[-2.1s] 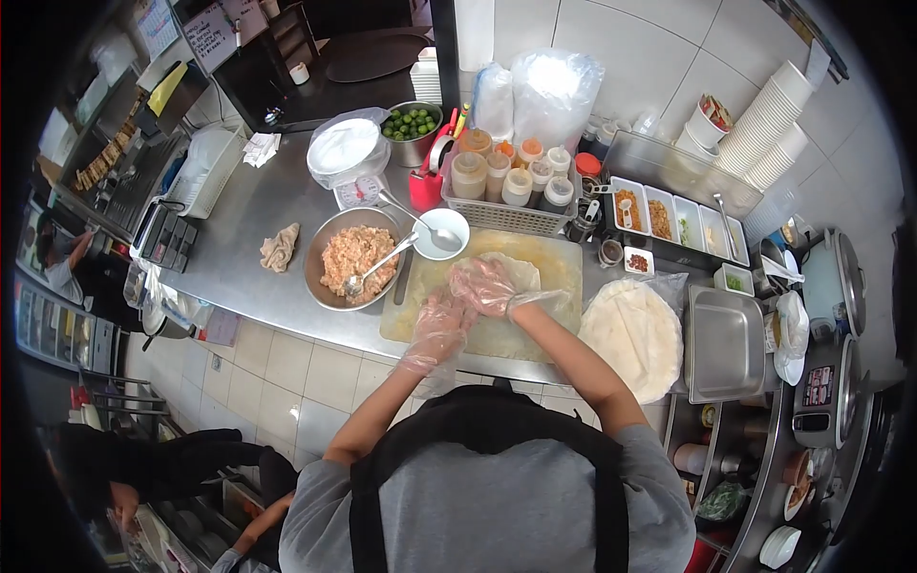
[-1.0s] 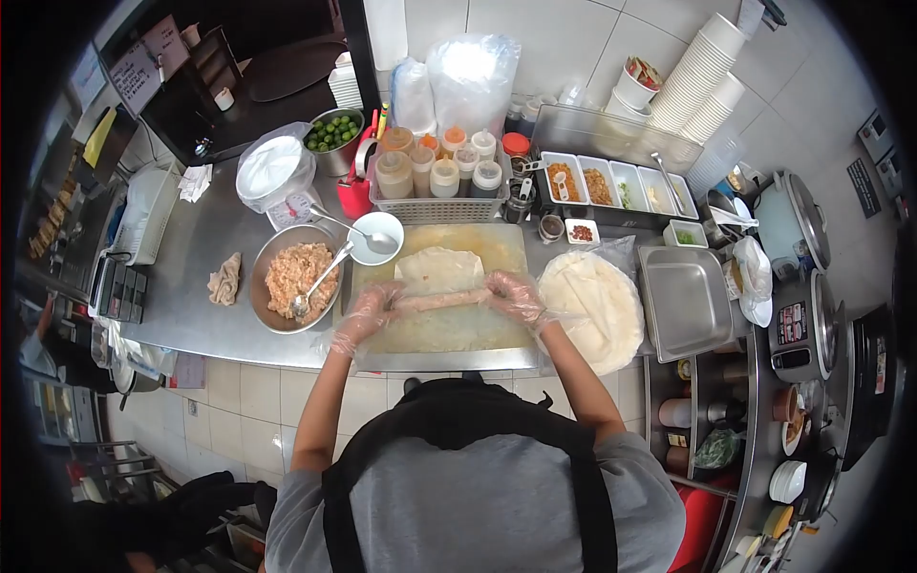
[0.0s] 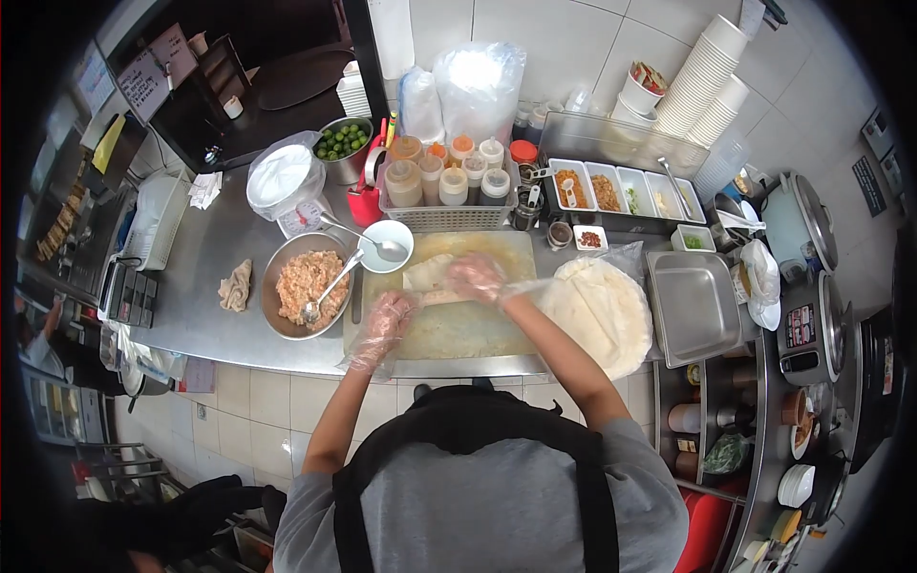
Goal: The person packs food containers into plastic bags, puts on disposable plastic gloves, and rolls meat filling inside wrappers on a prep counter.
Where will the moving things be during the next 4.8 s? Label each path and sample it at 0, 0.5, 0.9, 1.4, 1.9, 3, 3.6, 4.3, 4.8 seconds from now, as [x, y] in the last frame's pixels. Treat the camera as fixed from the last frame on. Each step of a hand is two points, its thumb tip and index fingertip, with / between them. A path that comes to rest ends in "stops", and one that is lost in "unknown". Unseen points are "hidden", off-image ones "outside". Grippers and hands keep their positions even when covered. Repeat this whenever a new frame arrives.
meat-filled spring roll: [447, 292] [451, 291] [458, 291] [460, 291] [454, 289] [437, 279] [437, 311] stops
left hand: [410, 315]/[414, 304] [405, 317]/[413, 302] [407, 314]/[416, 301] [408, 315]/[421, 298] [410, 312]/[416, 297] [410, 299]/[413, 278] [404, 324]/[405, 308] stops
right hand: [451, 286]/[449, 278] [479, 274]/[466, 266] [659, 403]/[662, 395] [653, 424]/[660, 423] [498, 306]/[492, 295] [476, 287]/[462, 270] [465, 291]/[456, 275] [420, 288]/[413, 279] [455, 321]/[424, 301]

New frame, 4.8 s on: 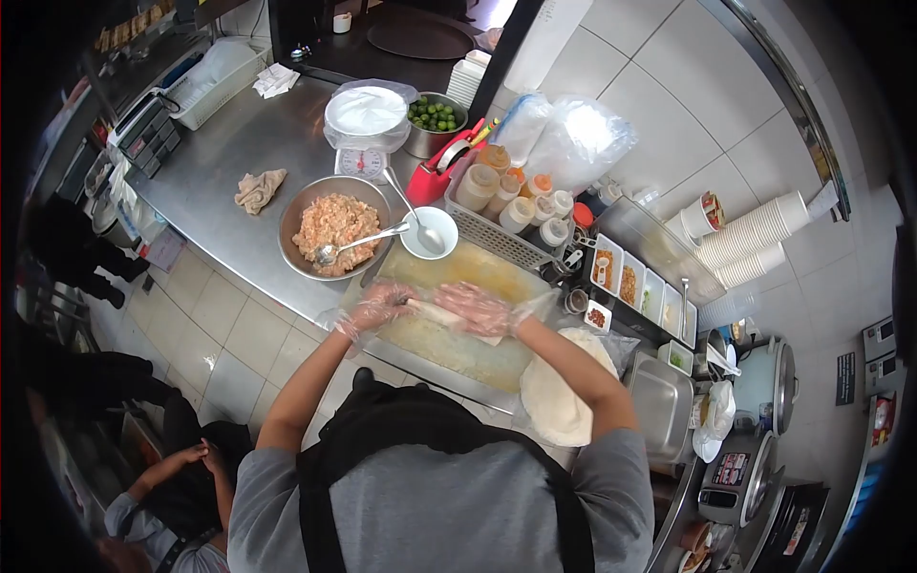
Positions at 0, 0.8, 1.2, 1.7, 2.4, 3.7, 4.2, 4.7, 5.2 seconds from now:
meat-filled spring roll: [450, 318] [451, 319] [454, 321] [452, 313] [466, 310] [478, 310] [478, 313] [478, 305] [495, 306]
left hand: [410, 315]/[414, 300] [410, 313]/[413, 301] [414, 307]/[414, 300] [415, 309]/[417, 294] [434, 309]/[449, 293] [454, 308]/[468, 278] [450, 316]/[468, 288] [475, 324]/[480, 300] [503, 314]/[500, 303]
right hand: [461, 333]/[442, 301] [476, 341]/[460, 307] [493, 338]/[482, 309] [489, 337]/[494, 327] [500, 319]/[500, 312] [501, 319]/[507, 293] [501, 341]/[501, 311] [495, 326]/[499, 292] [492, 329]/[497, 301]

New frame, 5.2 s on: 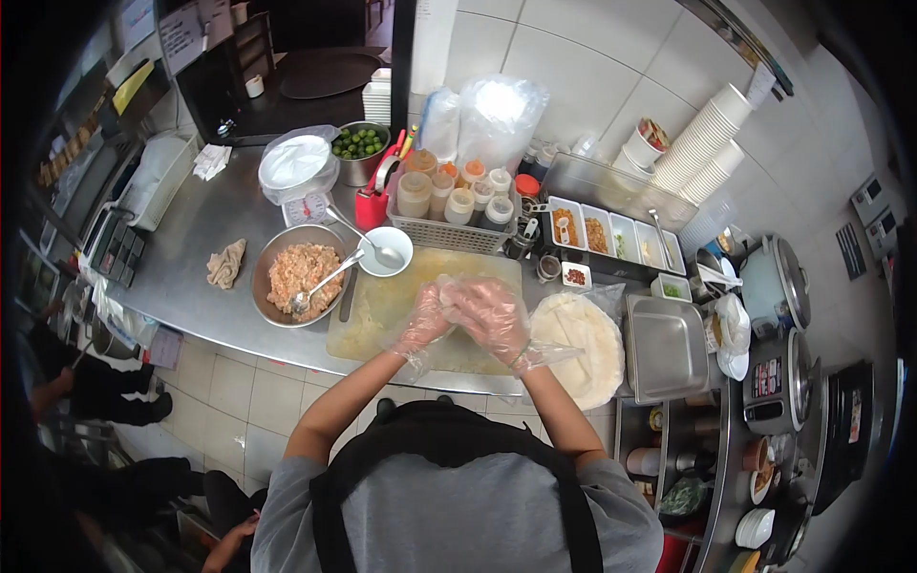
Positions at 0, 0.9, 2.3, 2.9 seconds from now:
meat-filled spring roll: [456, 297] [664, 310] hidden hidden
thin round wrapper sheet: hidden hidden [552, 313] [447, 329]
left hand: [468, 302]/[464, 293] [397, 262]/[411, 245] [457, 305]/[473, 292] [398, 319]/[391, 293]
right hand: [457, 318]/[451, 291] [649, 312]/[649, 313] [574, 312]/[570, 278] [484, 307]/[488, 291]

